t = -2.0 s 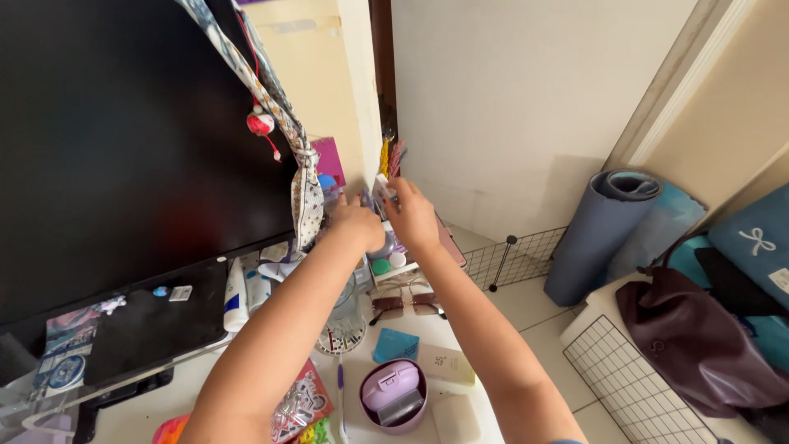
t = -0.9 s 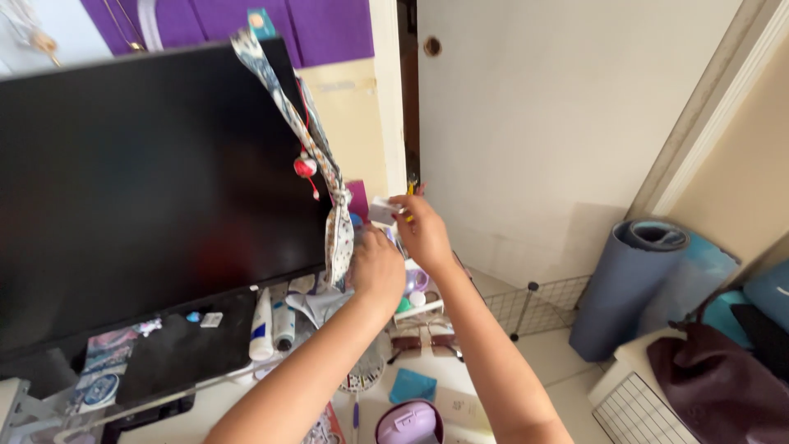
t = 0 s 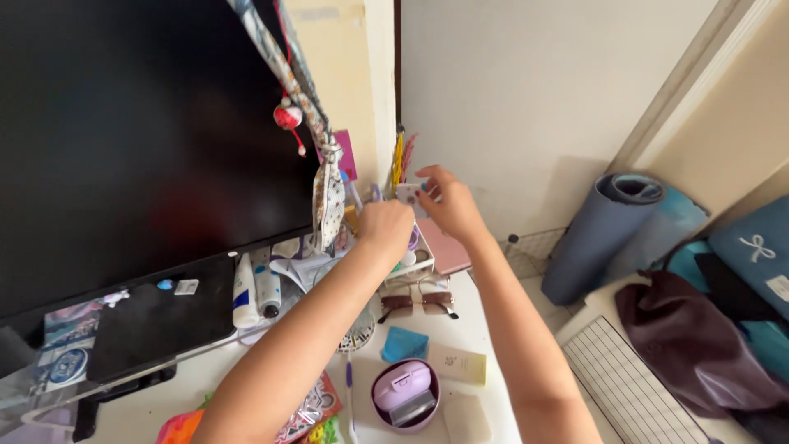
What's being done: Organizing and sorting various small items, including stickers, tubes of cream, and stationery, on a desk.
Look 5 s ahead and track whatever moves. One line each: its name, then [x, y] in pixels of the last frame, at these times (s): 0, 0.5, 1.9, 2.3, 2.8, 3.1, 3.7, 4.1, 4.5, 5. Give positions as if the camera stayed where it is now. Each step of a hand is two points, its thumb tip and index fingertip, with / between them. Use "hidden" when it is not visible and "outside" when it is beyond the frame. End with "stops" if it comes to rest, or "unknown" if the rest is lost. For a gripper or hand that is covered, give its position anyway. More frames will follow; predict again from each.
small white and blue box: [412, 197] [423, 184] [442, 173] [435, 159] [437, 158] [435, 155] [440, 171] [413, 151] [428, 159] [400, 151]
left hand: [396, 226]/[397, 230] [406, 237]/[401, 242] [406, 207]/[406, 192] [418, 213]/[411, 196] [435, 218]/[420, 193] [430, 210]/[420, 192] [425, 221]/[403, 202] [414, 233]/[389, 215] [410, 224]/[393, 208] [422, 226]/[405, 201]
right hand: [420, 196]/[419, 174] [434, 193]/[438, 175] [451, 190]/[451, 163] [450, 172]/[446, 149] [447, 172]/[451, 147] [450, 167]/[455, 141] [451, 186]/[451, 161] [428, 168]/[421, 141] [436, 179]/[438, 153] [410, 164]/[407, 145]

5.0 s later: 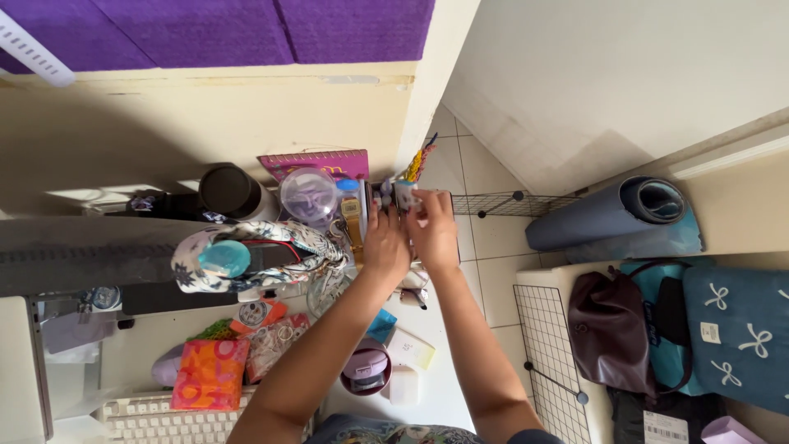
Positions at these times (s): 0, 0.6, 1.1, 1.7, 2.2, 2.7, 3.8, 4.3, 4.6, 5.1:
small white and blue box: [407, 196] [412, 204] [416, 210] [416, 210] hidden hidden hidden hidden hidden hidden
left hand: [407, 243]/[400, 210] [404, 243]/[394, 213] [407, 287]/[392, 245] [330, 358]/[328, 333] [204, 408]/[193, 388] [154, 314]/[113, 283] [159, 313]/[130, 282] [166, 351]/[156, 332] [188, 355]/[178, 335] [208, 421]/[198, 407]
right hand: [412, 211]/[415, 192] [400, 208]/[402, 191] [412, 230]/[411, 213] [384, 295]/[380, 285] [230, 364]/[220, 362] [141, 327]/[112, 314] [117, 263]/[104, 237] [169, 341]/[170, 336] [199, 350]/[194, 339] [208, 426]/[197, 420]

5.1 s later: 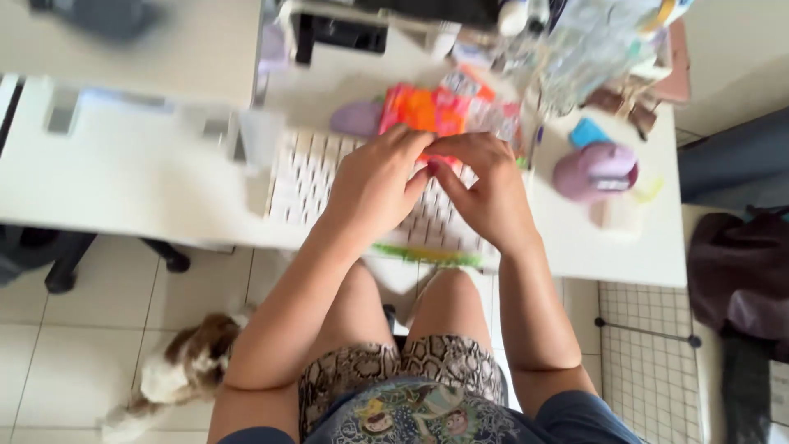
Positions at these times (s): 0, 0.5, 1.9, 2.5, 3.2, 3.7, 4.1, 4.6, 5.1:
orange and pink patterned pouch: [424, 115] [424, 115] [443, 122] [424, 153] [319, 134] [337, 111] [387, 126] [400, 119] [400, 119]
flat lavender case: [272, 46] [272, 46] [272, 46] [272, 46] [272, 30] [305, 29] [338, 28] [443, 113] [440, 70]
left hand: [426, 173]/[429, 138] [428, 279]/[432, 258] [413, 137]/[425, 111] [393, 160]/[394, 139] [356, 174]/[332, 133] [350, 168]/[338, 139] [358, 149]/[357, 127] [419, 94]/[416, 72] [435, 69]/[411, 51]
right hand: [436, 170]/[430, 150] [447, 263]/[448, 254] [445, 156]/[454, 105] [447, 178]/[441, 136] [272, 66]/[265, 48] [236, 67]/[233, 44] [346, 80]/[360, 2] [453, 153]/[457, 82] [474, 56]/[471, 30]

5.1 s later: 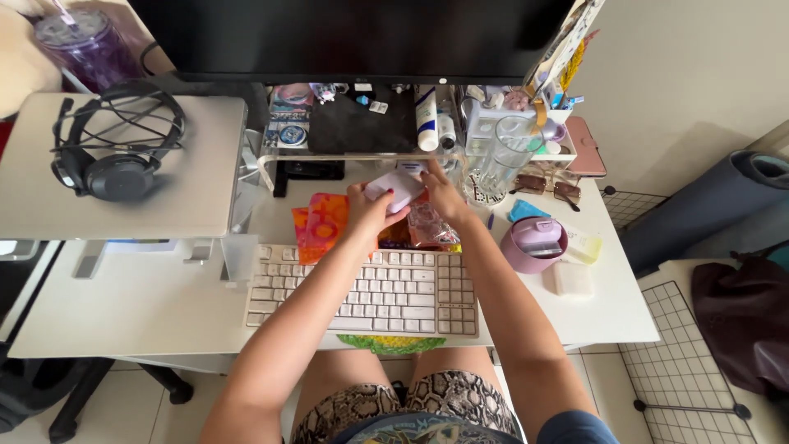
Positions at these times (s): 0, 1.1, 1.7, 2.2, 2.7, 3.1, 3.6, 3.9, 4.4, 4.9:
flat lavender case: [396, 190] [412, 171] [417, 168] [410, 172] [413, 172] stops
small orange sticker packet: [411, 188] [411, 188] [411, 188] [411, 188] [411, 188] [418, 188] [383, 194] [335, 200] [300, 147] [277, 129]
left hand: [391, 190]/[372, 181] [398, 177]/[396, 163] [402, 182]/[397, 163] [398, 188]/[395, 159] [397, 194]/[398, 164] [406, 196]/[404, 171] [377, 202]/[374, 183] [331, 204]/[315, 186] [307, 175]/[296, 154] [323, 184]/[307, 150]
right hand: [423, 176]/[418, 159] [431, 187]/[419, 161] [428, 199]/[415, 191] [427, 195]/[416, 173] [430, 198]/[420, 169] [418, 222]/[428, 176] [404, 200]/[398, 191] [373, 214]/[372, 174] [331, 162]/[319, 145] [310, 141]/[303, 131]

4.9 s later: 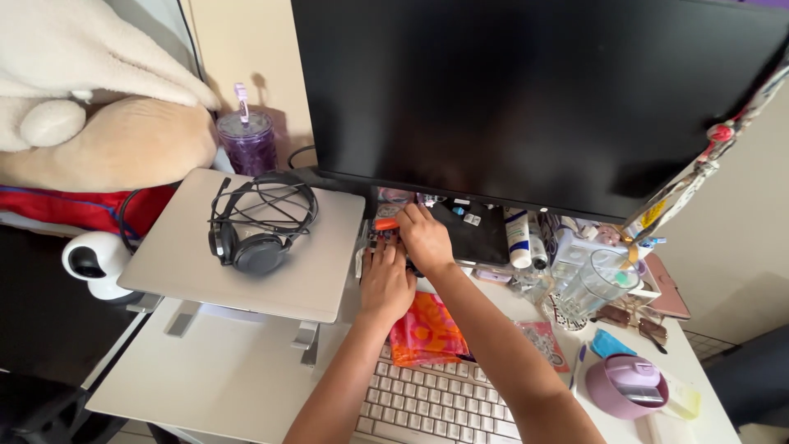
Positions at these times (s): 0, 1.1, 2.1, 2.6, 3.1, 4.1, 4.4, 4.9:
small orange sticker packet: [388, 220] [385, 201] [402, 203] stops
clear pink sticker pack: [542, 345] [542, 345] [518, 340] [546, 326] [424, 280] [390, 252] [389, 264] [386, 272]
left hand: [407, 272]/[399, 239] [407, 275]/[401, 240] [452, 326]/[447, 297] [495, 352]/[483, 318] [408, 299]/[408, 287] [388, 279]/[372, 261] [385, 289]/[368, 265] [386, 298]/[375, 275]
right hand: [405, 232]/[402, 222] [405, 210]/[400, 206] [518, 367]/[518, 317] [542, 308]/[537, 302] [469, 303]/[457, 279] [431, 270]/[426, 244] [403, 250]/[404, 228] [414, 270]/[414, 244]

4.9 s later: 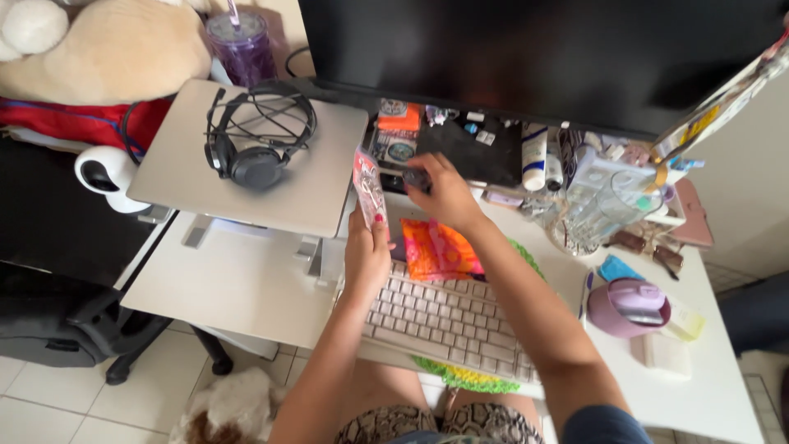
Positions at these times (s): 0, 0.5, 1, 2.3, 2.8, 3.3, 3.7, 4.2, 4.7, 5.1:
small orange sticker packet: [398, 115] [398, 115] [398, 115] [398, 115] [398, 115] [385, 119] [402, 122] [482, 207] [500, 219] [498, 225]
clear pink sticker pack: [369, 190] [405, 234] [386, 218] [388, 210] [383, 208] [380, 208] [378, 203] [398, 130] [409, 145] [411, 140]
small dark round sticker: [418, 179] [450, 236] [420, 167] [472, 214] hidden hidden hidden hidden hidden hidden
left hand: [380, 218]/[370, 195] [399, 247]/[406, 234] [385, 235]/[385, 215] [380, 232]/[390, 221] [379, 225]/[386, 212] [375, 225]/[381, 212] [382, 234]/[364, 199] [402, 168]/[391, 133] [397, 161]/[379, 130] [395, 150]/[383, 119]
right hand: [410, 191]/[410, 163] [450, 254]/[452, 226] [416, 182]/[427, 165] [467, 226]/[471, 201] [453, 212]/[449, 191] [404, 127]/[399, 124] [413, 150]/[417, 144] [496, 230]/[500, 226] [508, 242]/[514, 236] [508, 249]/[512, 243]

